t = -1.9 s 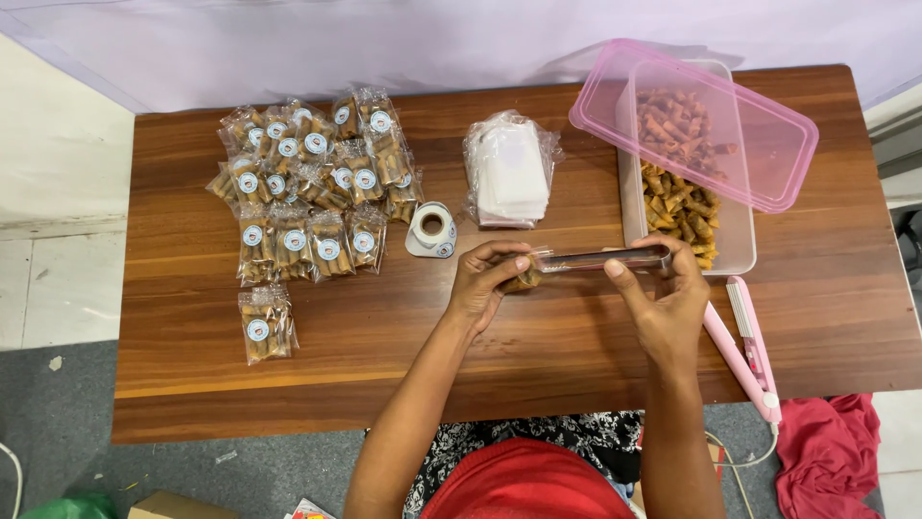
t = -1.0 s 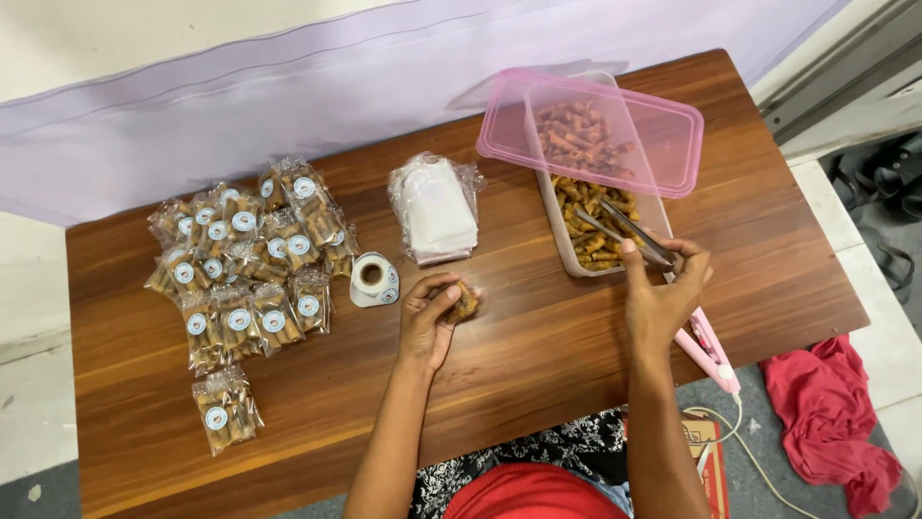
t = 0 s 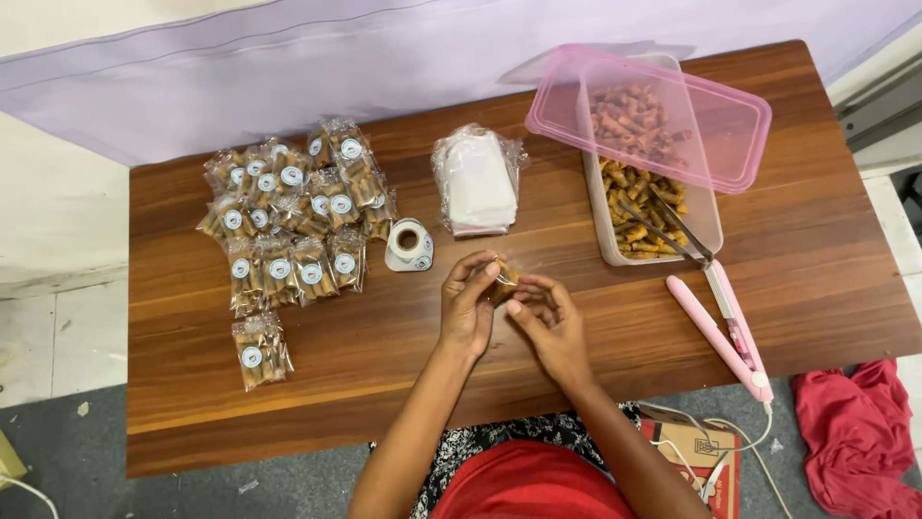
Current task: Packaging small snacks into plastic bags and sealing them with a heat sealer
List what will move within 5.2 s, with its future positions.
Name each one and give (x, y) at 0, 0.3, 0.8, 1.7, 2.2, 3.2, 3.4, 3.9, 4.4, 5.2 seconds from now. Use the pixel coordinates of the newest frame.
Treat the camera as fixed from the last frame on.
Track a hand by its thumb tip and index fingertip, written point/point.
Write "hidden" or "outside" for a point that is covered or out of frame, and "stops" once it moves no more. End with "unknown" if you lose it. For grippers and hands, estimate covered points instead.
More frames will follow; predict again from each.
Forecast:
small clear bag of snack rolls: (501, 283) (506, 286) (509, 301) (512, 307) (501, 295) (501, 308) (503, 311) (504, 319) (502, 322) (503, 313)
left hand: (495, 269)/(490, 255) (500, 276)/(487, 254) (507, 282)/(502, 271) (506, 285)/(504, 279) (482, 273)/(481, 267) (505, 283)/(496, 276) (505, 283)/(498, 276) (502, 288)/(499, 284) (501, 286)/(498, 284) (496, 283)/(496, 281)
right hand: (507, 303)/(522, 274) (517, 279)/(521, 265) (518, 293)/(524, 277) (534, 286)/(539, 281) (522, 270)/(525, 269) (507, 280)/(512, 267) (513, 280)/(517, 276) stops

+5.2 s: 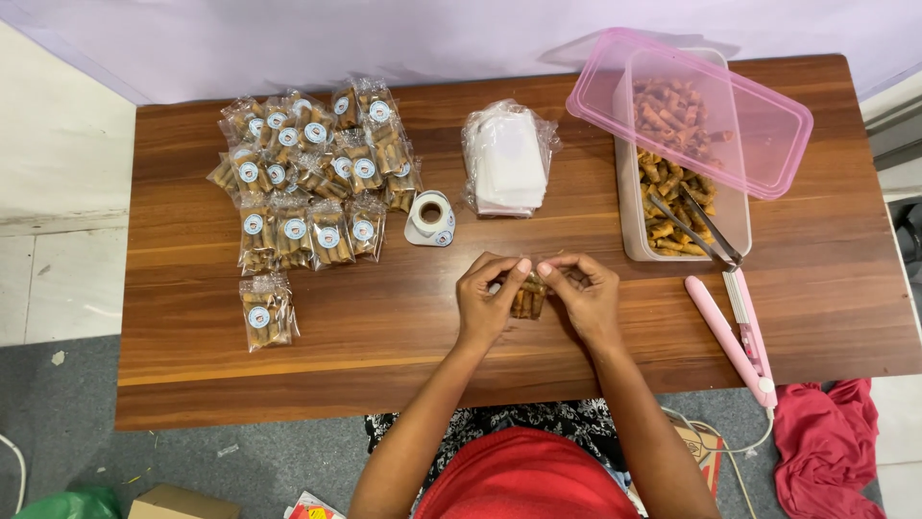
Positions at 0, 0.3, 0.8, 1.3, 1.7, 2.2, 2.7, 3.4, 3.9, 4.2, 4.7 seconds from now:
small clear bag of snack rolls: (529, 296) (525, 298) (534, 293) (523, 294) (532, 287) (513, 280) (503, 286) (511, 289) stops
pink heat sealer: (739, 336) (739, 336) (739, 336) (739, 336) (743, 331) (707, 328) (616, 287) (561, 261) (564, 272) (571, 292) (564, 291)
left hand: (527, 264)/(526, 261) (532, 265)/(524, 253) (531, 264)/(531, 259) (517, 263)/(517, 261) (522, 256)/(520, 252) (508, 255)/(507, 250) (502, 259)/(503, 257) (511, 267)/(512, 263) (505, 269)/(505, 264) (507, 268)/(508, 261) (508, 268)/(511, 258)
right hand: (542, 266)/(547, 259) (537, 271)/(542, 264) (543, 269)/(547, 264) (668, 301)/(674, 291) (736, 336)/(798, 322) (696, 346)/(732, 322) (619, 309)/(616, 281) (528, 278)/(539, 258) (548, 292)/(557, 262) (558, 314)/(571, 284) (549, 314)/(564, 291)

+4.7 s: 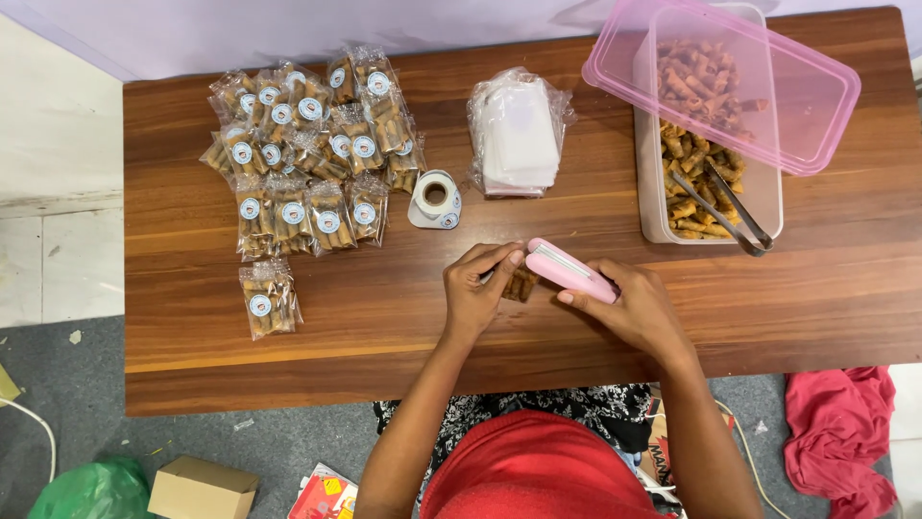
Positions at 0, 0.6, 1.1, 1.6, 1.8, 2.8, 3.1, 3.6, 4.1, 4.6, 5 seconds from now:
small clear bag of snack rolls: (519, 280) (519, 273) (520, 258) (519, 255) (513, 253) (531, 238) (520, 234) (500, 237) stops
pink heat sealer: (579, 275) (580, 268) (579, 257) (604, 240) (599, 247) (623, 263) (623, 263) (603, 256) (609, 252) (574, 255) (566, 255)
left hand: (521, 253)/(524, 242) (520, 246)/(524, 236) (529, 254)/(517, 223) (520, 245)/(509, 226) (513, 243)/(503, 225) (544, 261)/(520, 227) (529, 244)/(501, 211) (523, 245)/(494, 220) stops
right hand: (564, 301)/(579, 276) (560, 293)/(575, 272) (562, 278)/(576, 259) (581, 261)/(606, 232) (583, 268)/(619, 233) (560, 230)/(563, 223) (557, 227)/(561, 224) (568, 253)/(608, 222) (588, 268)/(625, 234) (565, 277)/(575, 240) (560, 267)/(564, 241)

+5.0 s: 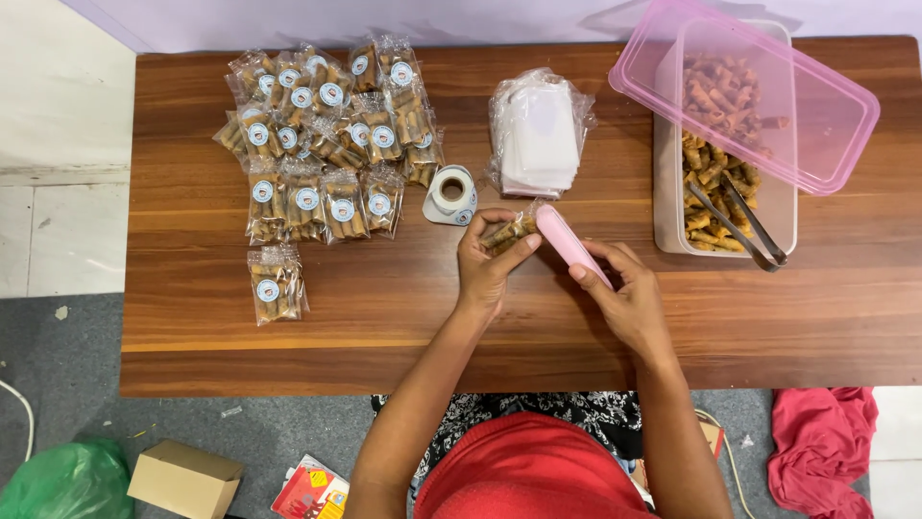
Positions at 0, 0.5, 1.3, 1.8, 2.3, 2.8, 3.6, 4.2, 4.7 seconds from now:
small clear bag of snack rolls: (511, 231) (513, 232) (523, 231) (521, 238) (524, 240) (533, 238) (535, 244) (540, 231) (560, 233)
pink heat sealer: (581, 257) (582, 256) (592, 254) (578, 259) (580, 263) (632, 260) (652, 285) stops
left hand: (536, 240)/(510, 219) (541, 242)/(512, 218) (544, 241)/(517, 218) (553, 249)/(527, 223) (555, 253)/(531, 226) (551, 248)/(526, 221) (556, 259)/(537, 229) (535, 239)/(525, 216) (537, 264)/(539, 246)
right hand: (574, 268)/(580, 243) (576, 268)/(582, 245) (588, 266)/(588, 239) (571, 265)/(577, 243) (573, 266)/(577, 246) (611, 277)/(644, 243) (563, 249)/(575, 228) (573, 248)/(566, 250) (558, 250)/(562, 227)

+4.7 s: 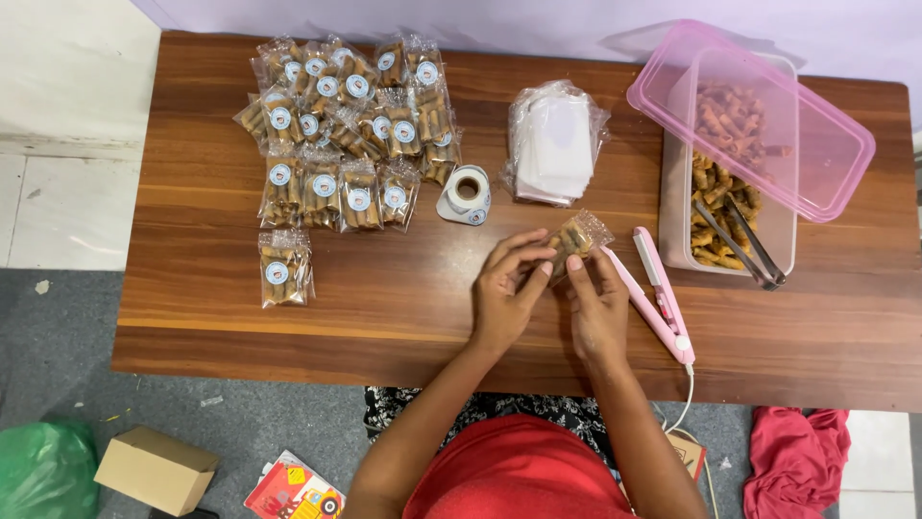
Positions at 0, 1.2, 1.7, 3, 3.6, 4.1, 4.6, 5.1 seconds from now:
small clear bag of snack rolls: (576, 239) (322, 271) (317, 271) (462, 250) (476, 248) (478, 243) (510, 250) (511, 255)
round light-blue label sticker: (475, 216) (475, 216) (475, 216) hidden hidden (529, 236) (519, 260) (517, 264)
left hand: (553, 267)/(556, 249) (340, 301)/(313, 296) (335, 300)/(310, 292) (462, 246)/(449, 224) (484, 243)/(477, 214) (482, 237)/(472, 210) (507, 251)/(500, 225) (512, 254)/(505, 228)
right hand: (572, 256)/(576, 234) (347, 295)/(339, 274) (352, 308)/(337, 285) (485, 227)/(497, 211) (499, 232)/(500, 217) (536, 234)/(543, 228) (523, 258)/(531, 242) (521, 264)/(528, 255)

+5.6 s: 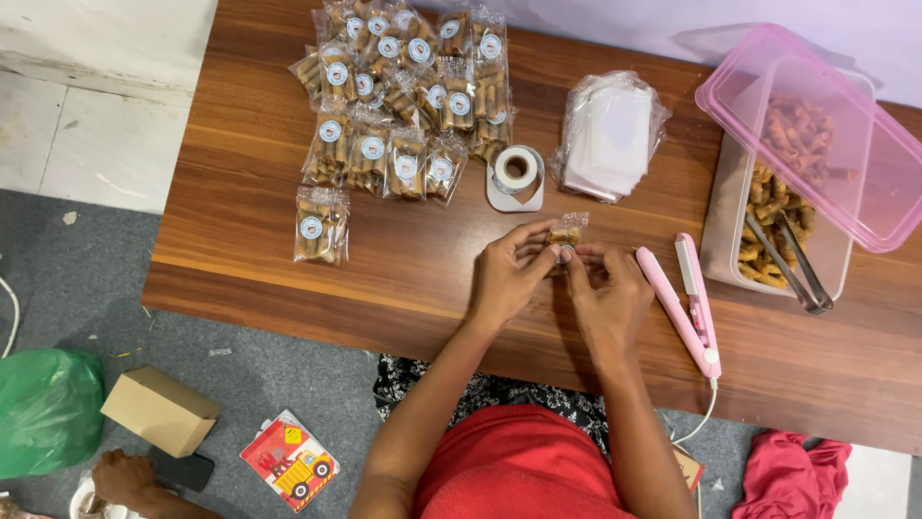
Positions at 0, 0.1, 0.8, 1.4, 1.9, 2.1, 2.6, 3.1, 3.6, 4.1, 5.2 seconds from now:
small clear bag of snack rolls: (565, 244) (567, 245) (577, 248) (580, 245) (429, 245) (379, 248) (361, 229) stops
pink heat sealer: (687, 307) (687, 307) (687, 307) (687, 307) (687, 307) (687, 307) (687, 307) (687, 307) (686, 297) (678, 322) (729, 335)
round light-blue label sticker: (565, 254) (564, 255) (574, 258) (576, 255) (427, 251) (378, 250) (361, 233) stops
left hand: (560, 252)/(555, 219) (558, 255)/(555, 224) (568, 258)/(564, 226) (573, 262)/(558, 223) (423, 272)/(402, 252) (386, 288)/(353, 268) (379, 291)/(350, 271) (383, 291)/(366, 276) (560, 289)/(548, 259) (587, 288)/(582, 258) (581, 284)/(576, 258)
right hand: (564, 253)/(577, 252) (563, 255)/(582, 253) (588, 248)/(600, 237) (590, 245)/(596, 238) (452, 249)/(460, 232) (399, 251)/(406, 232) (382, 240)/(377, 228) (431, 277)/(429, 250) (682, 298)/(721, 283) (678, 339)/(728, 321) (724, 343)/(781, 338)

